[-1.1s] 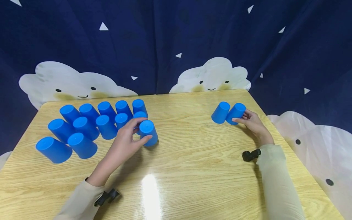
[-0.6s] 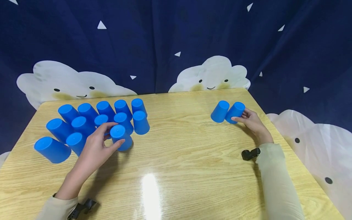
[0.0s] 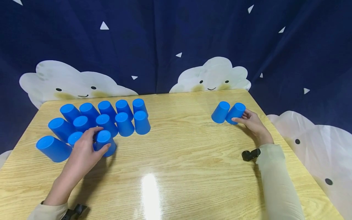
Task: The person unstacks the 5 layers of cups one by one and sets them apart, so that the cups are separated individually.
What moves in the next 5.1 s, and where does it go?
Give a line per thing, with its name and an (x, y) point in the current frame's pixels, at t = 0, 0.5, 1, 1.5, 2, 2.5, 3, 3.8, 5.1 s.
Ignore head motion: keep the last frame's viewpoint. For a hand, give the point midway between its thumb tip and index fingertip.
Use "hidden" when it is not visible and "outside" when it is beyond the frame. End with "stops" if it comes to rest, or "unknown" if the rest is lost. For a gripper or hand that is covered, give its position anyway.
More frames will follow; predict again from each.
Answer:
left hand: (107, 137) (105, 137) (104, 132) (120, 125) (154, 117) (193, 114) (215, 111) (226, 106) (223, 107)

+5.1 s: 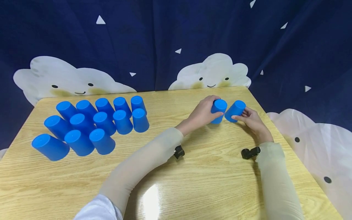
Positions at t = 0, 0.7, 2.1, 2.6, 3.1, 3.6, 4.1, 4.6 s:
blue plastic cup: (218, 111) (191, 119) (128, 137) (125, 138) stops
blue plastic cup: (235, 111) (235, 111) (235, 111) (235, 111) (235, 111) (225, 107) (174, 116) (146, 134)
left hand: (223, 105) (196, 114) (132, 131) (128, 134) stops
right hand: (236, 111) (236, 111) (236, 111) (236, 111) (236, 111) (225, 107) (175, 116) (147, 134)

